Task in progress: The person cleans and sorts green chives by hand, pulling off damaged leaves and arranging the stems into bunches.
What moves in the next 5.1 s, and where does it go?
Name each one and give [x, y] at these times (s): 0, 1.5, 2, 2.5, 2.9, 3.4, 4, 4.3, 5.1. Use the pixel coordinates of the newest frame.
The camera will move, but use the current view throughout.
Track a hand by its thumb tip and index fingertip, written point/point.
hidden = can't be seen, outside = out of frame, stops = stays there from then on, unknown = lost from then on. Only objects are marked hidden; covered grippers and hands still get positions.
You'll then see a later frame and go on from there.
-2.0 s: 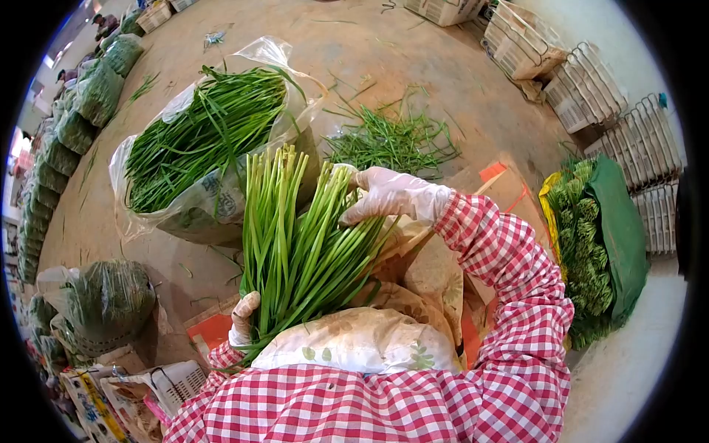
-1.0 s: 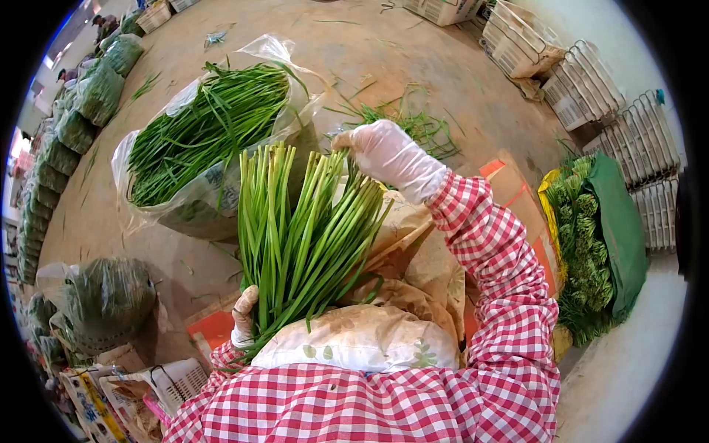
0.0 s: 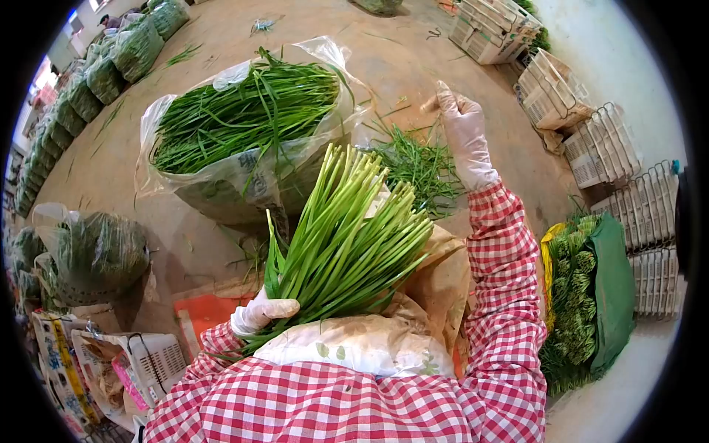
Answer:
bunch of green chives: [338, 244] [367, 203] [454, 193] [431, 263] [411, 256] [400, 238] [363, 235] [363, 248] [353, 260]
left hand: [294, 307]/[308, 266] [361, 260]/[357, 217] [486, 216]/[450, 224] [427, 318]/[398, 300] [294, 191]/[315, 194] [331, 168]/[384, 148] [349, 177]/[376, 122] [357, 185]/[367, 132] [355, 178]/[372, 156]
right hand: [431, 89]/[422, 106] [345, 243]/[330, 227] [465, 171]/[434, 170] [401, 282]/[385, 275] [406, 277]/[390, 263] [394, 261]/[392, 227] [377, 218]/[364, 209] [410, 166]/[395, 151] [338, 222]/[372, 224]

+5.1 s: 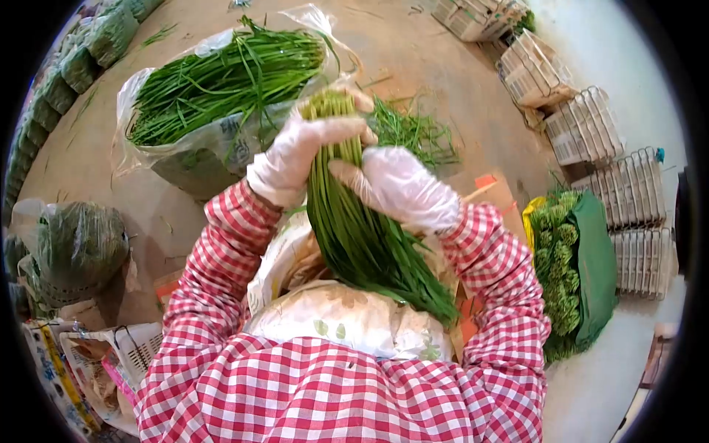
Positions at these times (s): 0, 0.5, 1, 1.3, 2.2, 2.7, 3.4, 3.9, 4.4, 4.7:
bunch of green chives: [352, 216] [185, 71] [365, 59] [392, 101] [451, 78] [525, 100] [583, 251] [506, 228] [527, 252] [522, 256]
right hand: [336, 175]/[368, 180] [424, 168]/[431, 133] [362, 137]/[408, 70] [415, 183]/[443, 144] [434, 156]/[461, 126] [521, 118]/[544, 102] [573, 250]/[594, 229] [481, 242]/[514, 211] [480, 253]/[496, 234] [507, 215]/[531, 217]

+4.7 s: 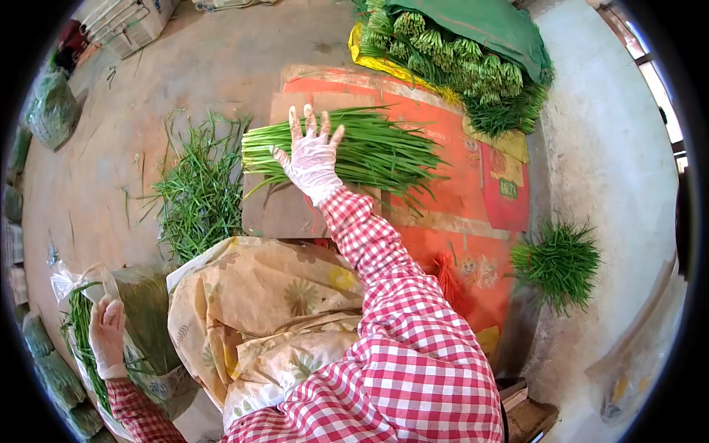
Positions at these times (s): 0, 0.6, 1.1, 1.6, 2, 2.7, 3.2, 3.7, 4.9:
left hand: [93, 307]/[106, 297] [108, 259]/[122, 258] [147, 220]/[156, 221] [141, 213]/[152, 214] [208, 172]/[214, 170] [228, 157]/[229, 157] [281, 138]/[277, 135] [311, 135]/[311, 134] [320, 132]/[320, 130]
right hand: [273, 150]/[298, 110] [282, 188]/[298, 140] [287, 178]/[308, 136] [294, 186]/[317, 143] [294, 161]/[314, 126] [295, 175]/[314, 139] stops

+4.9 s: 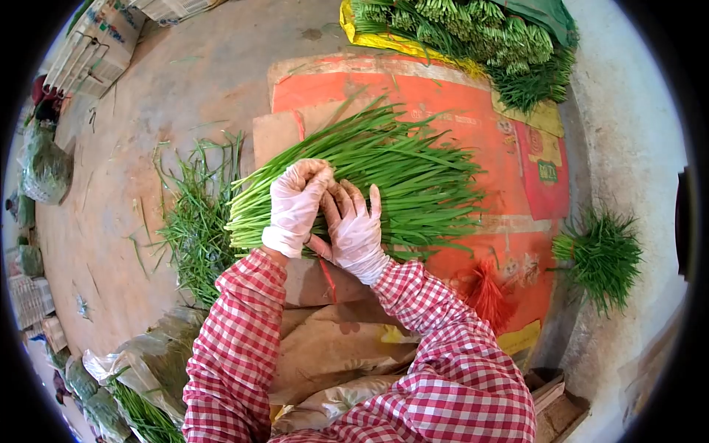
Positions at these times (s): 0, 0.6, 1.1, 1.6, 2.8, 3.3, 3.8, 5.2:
bunch of green chives: [357, 181] [308, 200] [309, 212] [239, 279] stops
large clear plastic bag of chives: [150, 382] [150, 382] [150, 382] [150, 382] [150, 382] [150, 382] [149, 416] [152, 409]
left hand: [327, 174]/[327, 169] [228, 184]/[225, 175] [182, 367]/[162, 347] [136, 403]/[149, 407] [175, 438]/[172, 432] [168, 386]/[126, 380] [148, 384]/[116, 368] [157, 389]/[132, 374]
right hand: [305, 238]/[326, 187] [287, 235]/[290, 197] [308, 199]/[316, 169] [156, 300]/[145, 273] [120, 363]/[123, 360] [126, 358]/[113, 341] [109, 339]/[111, 329] [120, 332]/[122, 326]

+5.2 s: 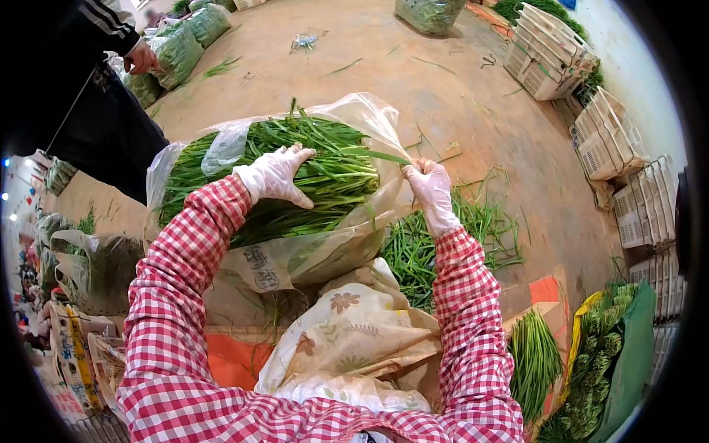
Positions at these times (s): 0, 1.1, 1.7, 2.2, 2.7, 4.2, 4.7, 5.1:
bunch of green chives: hidden [292, 149] [290, 146] [293, 199] [299, 205] [284, 252] [287, 268] [423, 211]
large clear plastic bag of chives: [279, 199] [275, 199] [261, 199] stops
left hand: [308, 207]/[312, 151] [276, 172]/[272, 130] [281, 174]/[275, 133] [287, 242]/[285, 196] [315, 173]/[321, 167] [295, 213]/[311, 208] [326, 222]/[360, 159] [305, 172]/[317, 149]
right hand: [404, 165]/[405, 165] [401, 182]/[411, 165] [311, 163]/[342, 134] [344, 180]/[333, 175] [343, 186]/[335, 180] [327, 217]/[338, 198] [303, 244]/[308, 228] [642, 179]/[627, 146]

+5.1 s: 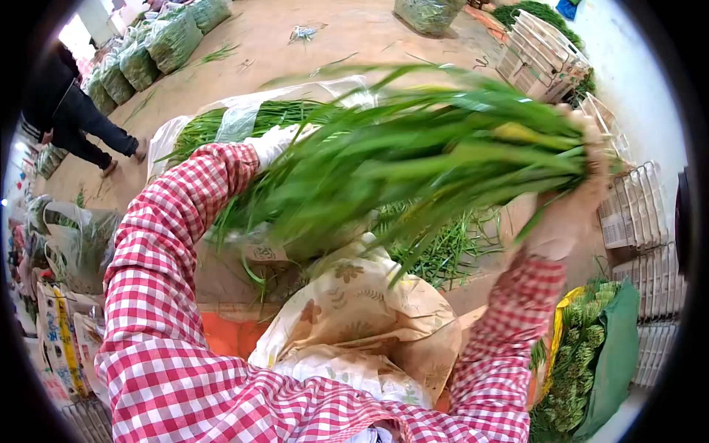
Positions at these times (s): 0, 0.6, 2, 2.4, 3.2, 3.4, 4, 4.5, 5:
bunch of green chives: [410, 161] [193, 394] [292, 317] [282, 314] [295, 304] [293, 305] [283, 306] [279, 312] [292, 302]
left hand: [303, 147]/[315, 127] [91, 237]/[84, 112] [251, 359]/[270, 344] [240, 346]/[270, 338] [248, 318]/[275, 314] [246, 320]/[275, 316] [236, 330]/[270, 317] [262, 331]/[286, 322] [272, 313]/[288, 303]
right hand: [593, 134]/[579, 110] [233, 410]/[199, 394] [362, 161]/[352, 188] [383, 211]/[393, 197] [350, 278]/[344, 267] [356, 260]/[352, 260] [404, 233]/[399, 222] [310, 299]/[318, 241] [337, 289]/[332, 237]

